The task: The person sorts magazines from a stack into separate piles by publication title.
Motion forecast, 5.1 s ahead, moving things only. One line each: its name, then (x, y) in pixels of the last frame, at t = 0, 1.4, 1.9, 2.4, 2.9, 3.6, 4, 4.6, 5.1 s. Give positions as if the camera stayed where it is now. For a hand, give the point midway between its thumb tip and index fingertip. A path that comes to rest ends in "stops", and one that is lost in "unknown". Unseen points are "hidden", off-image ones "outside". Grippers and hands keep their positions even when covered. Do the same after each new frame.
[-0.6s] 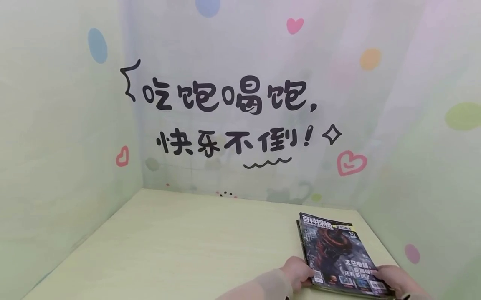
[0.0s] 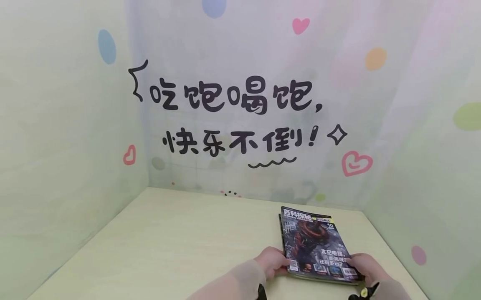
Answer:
dark-cover science magazine: (316, 242) (251, 220) (248, 217) (248, 217) (248, 219) (248, 229) (249, 228) (222, 205) (192, 207)
left hand: (283, 259) (216, 234) (212, 228) (213, 228) (212, 232) (211, 243) (212, 244) (183, 225) (153, 225)

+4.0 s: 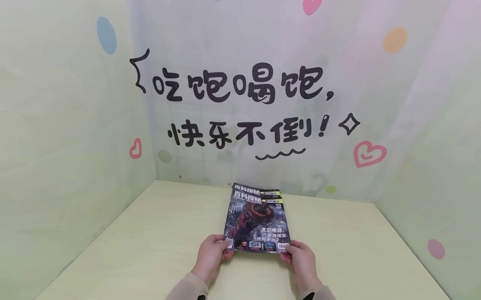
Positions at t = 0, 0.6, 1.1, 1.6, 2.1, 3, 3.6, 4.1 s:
dark-cover science magazine: (257, 223) (229, 199) (198, 203) (193, 210) stops
dark-cover science magazine: (256, 189) (256, 189) (256, 189) (256, 189) (256, 189) (256, 189) (256, 189) (255, 212)
left hand: (220, 239) (191, 219) (161, 219) (155, 223) (150, 230) (190, 215) (216, 219) (219, 222)
right hand: (279, 242) (250, 220) (218, 220) (207, 228) (200, 226) (246, 221) (277, 224) (275, 227)

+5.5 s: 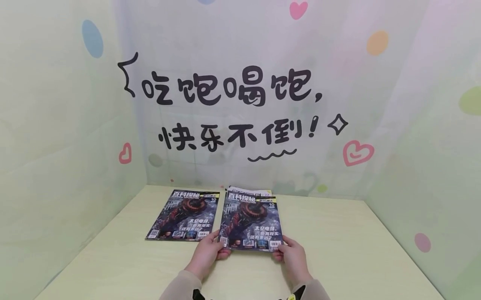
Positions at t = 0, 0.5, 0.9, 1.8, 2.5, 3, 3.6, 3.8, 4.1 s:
dark-cover science magazine: (251, 221) (246, 215) (221, 210) (185, 216) stops
left hand: (214, 236) (207, 232) (181, 227) (143, 234) (138, 236) unknown
right hand: (272, 240) (267, 236) (242, 227) (203, 234) (199, 241) (198, 243) (224, 235) (241, 229) (257, 225)

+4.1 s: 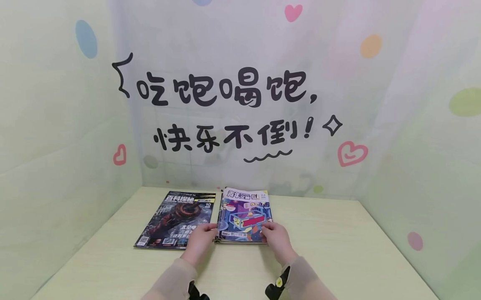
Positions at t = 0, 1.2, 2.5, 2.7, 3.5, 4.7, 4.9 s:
purple cartoon-cover magazine: (246, 216) (247, 217) (266, 222) (278, 221) (309, 221) stops
left hand: (209, 226) (215, 232) (233, 239) (246, 236) (285, 242) (248, 233) (232, 229)
right hand: (253, 226) (265, 233) (286, 241) (298, 240) (329, 238) (292, 225) (279, 225)

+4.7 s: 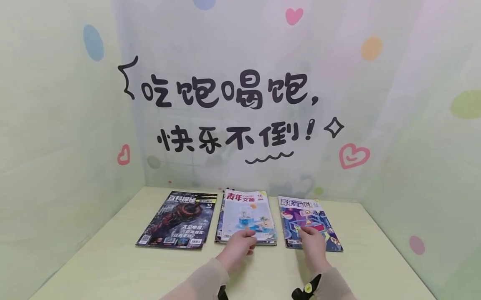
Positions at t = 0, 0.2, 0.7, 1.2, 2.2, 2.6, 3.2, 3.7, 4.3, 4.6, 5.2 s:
white magazine with red title: (247, 216) (247, 216) (245, 216) (244, 215) (247, 222) (246, 223) (248, 226) (248, 225) (254, 219) (268, 215) (303, 218)
left hand: (248, 234) (232, 229) (216, 230) (216, 232) (215, 239) (213, 240) (215, 242) (216, 243) (223, 239) (238, 234) (275, 235)
right hand: (292, 227) (279, 226) (266, 230) (263, 231) (267, 243) (266, 242) (266, 247) (268, 247) (275, 242) (290, 240) (325, 240)

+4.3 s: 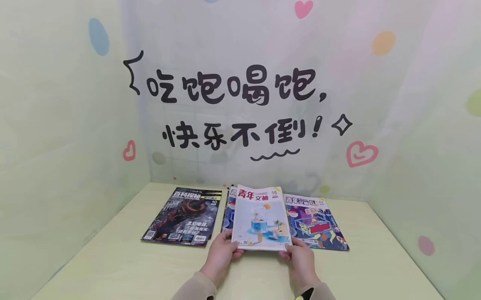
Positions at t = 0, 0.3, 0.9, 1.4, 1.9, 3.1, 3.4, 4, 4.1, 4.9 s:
white magazine with red title: (261, 217) (275, 214) (310, 217) (316, 224) stops
purple cartoon-cover magazine: (229, 213) (229, 213) (229, 213) (229, 213) (229, 213) (229, 213) (229, 213) (251, 217) (250, 216) (256, 215)
left hand: (228, 236) (243, 232) (280, 234) (289, 244) unknown
right hand: (281, 240) (296, 239) (331, 239) (337, 246) (339, 247) (281, 230) (272, 232) (269, 236) stops

